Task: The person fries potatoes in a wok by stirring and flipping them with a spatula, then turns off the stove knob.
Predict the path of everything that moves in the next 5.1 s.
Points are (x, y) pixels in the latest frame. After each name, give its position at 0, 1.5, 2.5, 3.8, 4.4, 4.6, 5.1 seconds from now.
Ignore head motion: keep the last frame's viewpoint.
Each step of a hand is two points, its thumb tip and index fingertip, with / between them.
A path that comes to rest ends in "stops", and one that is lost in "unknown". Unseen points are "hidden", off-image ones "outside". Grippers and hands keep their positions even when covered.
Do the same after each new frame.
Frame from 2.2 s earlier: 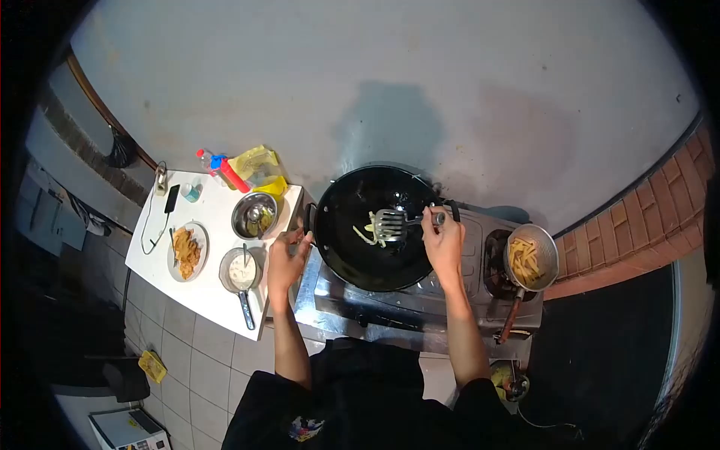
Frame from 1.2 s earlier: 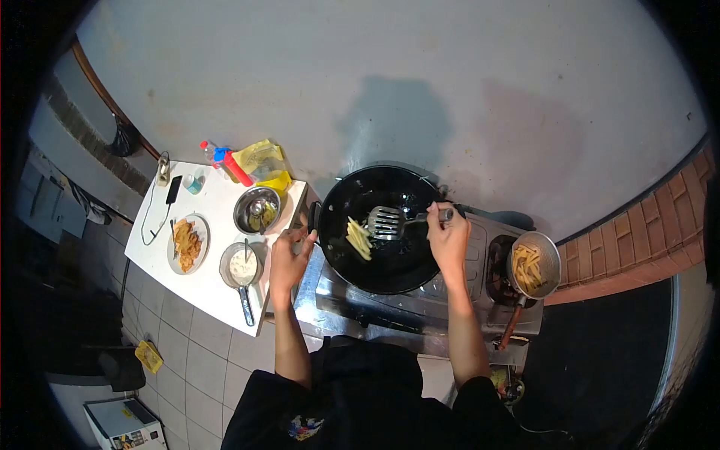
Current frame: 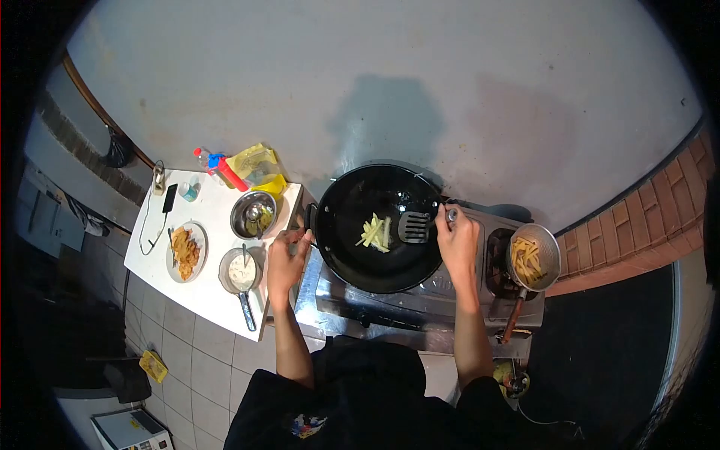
slotted metal spatula: (423, 225) (395, 238) (397, 226) (405, 227) (404, 240) (405, 239) (411, 235)
right hand: (442, 207)/(445, 217) (417, 232)/(421, 231) (413, 228)/(416, 222) (426, 224)/(427, 224) (439, 224)/(436, 240) (440, 223)/(437, 240) (449, 220)/(442, 232)

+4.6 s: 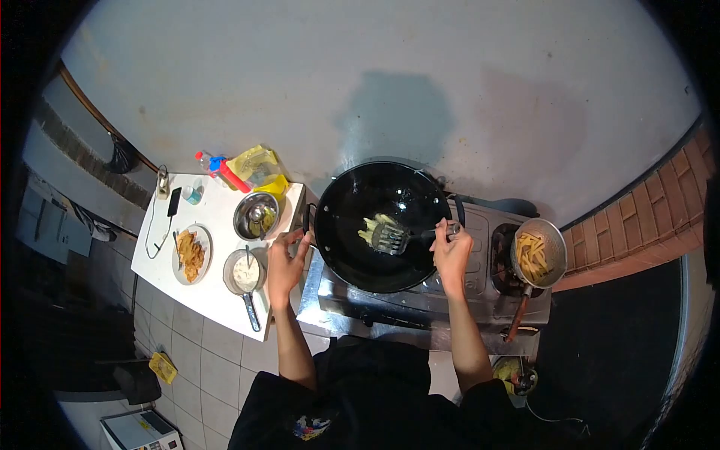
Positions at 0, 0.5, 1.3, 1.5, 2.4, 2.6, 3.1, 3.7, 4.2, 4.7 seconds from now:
right hand: (441, 220)/(437, 238) (450, 217)/(442, 229) (453, 231)/(450, 241) (459, 231)/(454, 240) (432, 236)/(434, 245) (430, 234)/(434, 241) (427, 236)/(425, 245) (426, 241)/(426, 248) (419, 243)/(425, 253) (427, 237)/(422, 247)

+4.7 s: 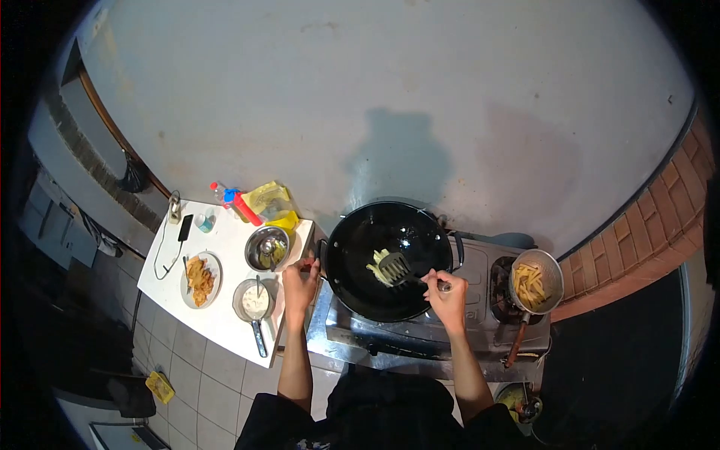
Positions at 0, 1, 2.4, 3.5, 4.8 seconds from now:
slotted metal spatula: (406, 273) (403, 275) (409, 273) (412, 261) (413, 253)
right hand: (429, 270)/(424, 279) (420, 277)/(429, 285) (428, 270)/(426, 280) (433, 250)/(433, 258) (431, 255)/(431, 254)

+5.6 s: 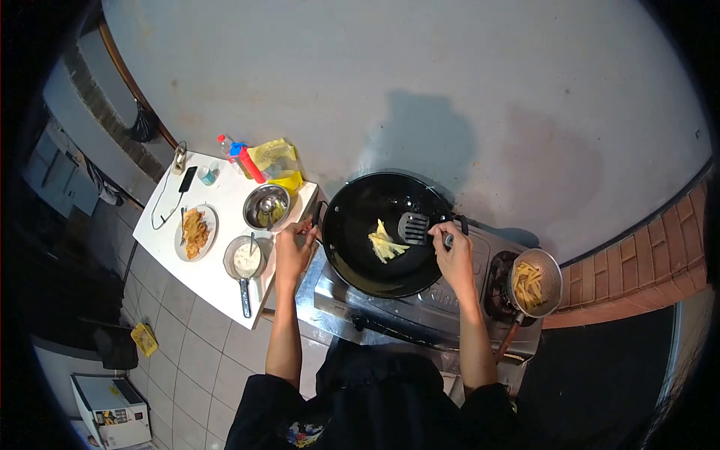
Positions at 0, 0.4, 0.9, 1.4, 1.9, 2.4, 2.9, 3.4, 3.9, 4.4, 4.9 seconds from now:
slotted metal spatula: (422, 232) (422, 241) (420, 239) (419, 241) (417, 245) (399, 249) (400, 249) (401, 246) (405, 236) (401, 247) (406, 241)
right hand: (435, 229)/(436, 231) (439, 236)/(441, 241) (434, 239)/(436, 240) (436, 236)/(434, 241) (430, 245)/(433, 245) (420, 253)/(422, 253) (419, 253)/(422, 255) (413, 250)/(417, 251) (416, 243)/(419, 243) (421, 241)/(421, 250) (429, 241)/(427, 248)

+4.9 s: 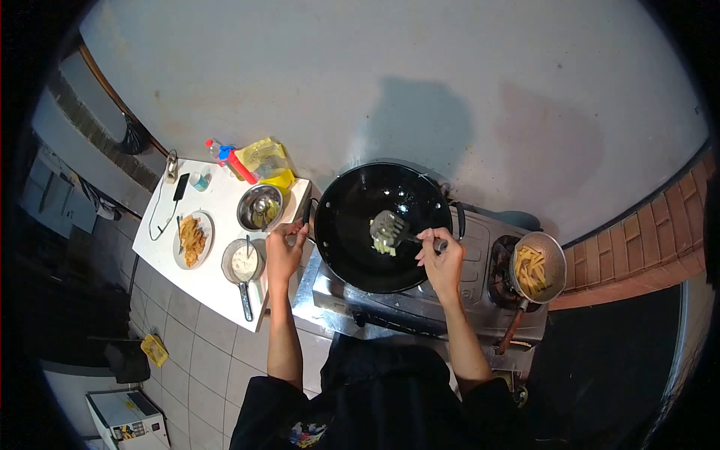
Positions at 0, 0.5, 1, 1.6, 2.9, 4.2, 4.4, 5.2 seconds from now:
slotted metal spatula: (399, 234) (412, 229) (407, 231) (405, 235) (390, 233) (394, 241) (395, 241) (396, 248)
right hand: (424, 232)/(422, 240) (426, 230)/(427, 233) (420, 232)/(423, 234) (420, 232)/(423, 238) (408, 242)/(410, 239) (417, 232)/(414, 242) (419, 235)/(415, 243) (423, 236)/(417, 247)

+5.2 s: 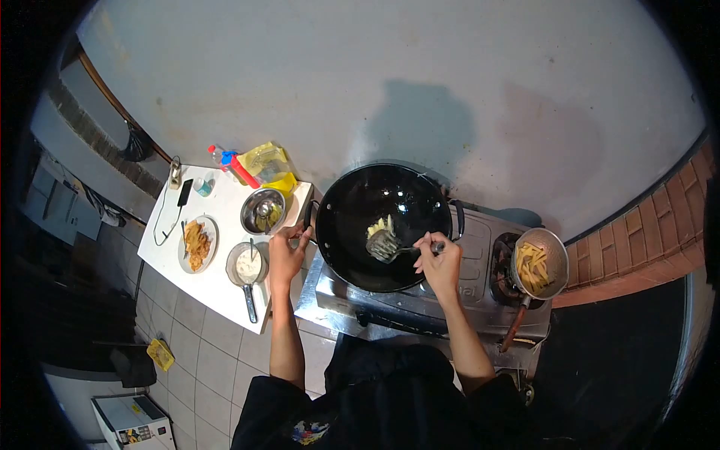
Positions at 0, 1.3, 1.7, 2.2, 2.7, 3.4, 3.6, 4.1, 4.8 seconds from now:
slotted metal spatula: (396, 247) (420, 233) (413, 236) (411, 239) (417, 226) (419, 225) (414, 236) (396, 240) (393, 239)
right hand: (422, 235)/(417, 245) (430, 238)/(434, 237) (423, 236)/(426, 238) (442, 227)/(437, 236) (419, 241)/(424, 241) (423, 238)/(428, 238) (423, 238)/(428, 240) (426, 233)/(418, 244) (408, 244)/(409, 248)

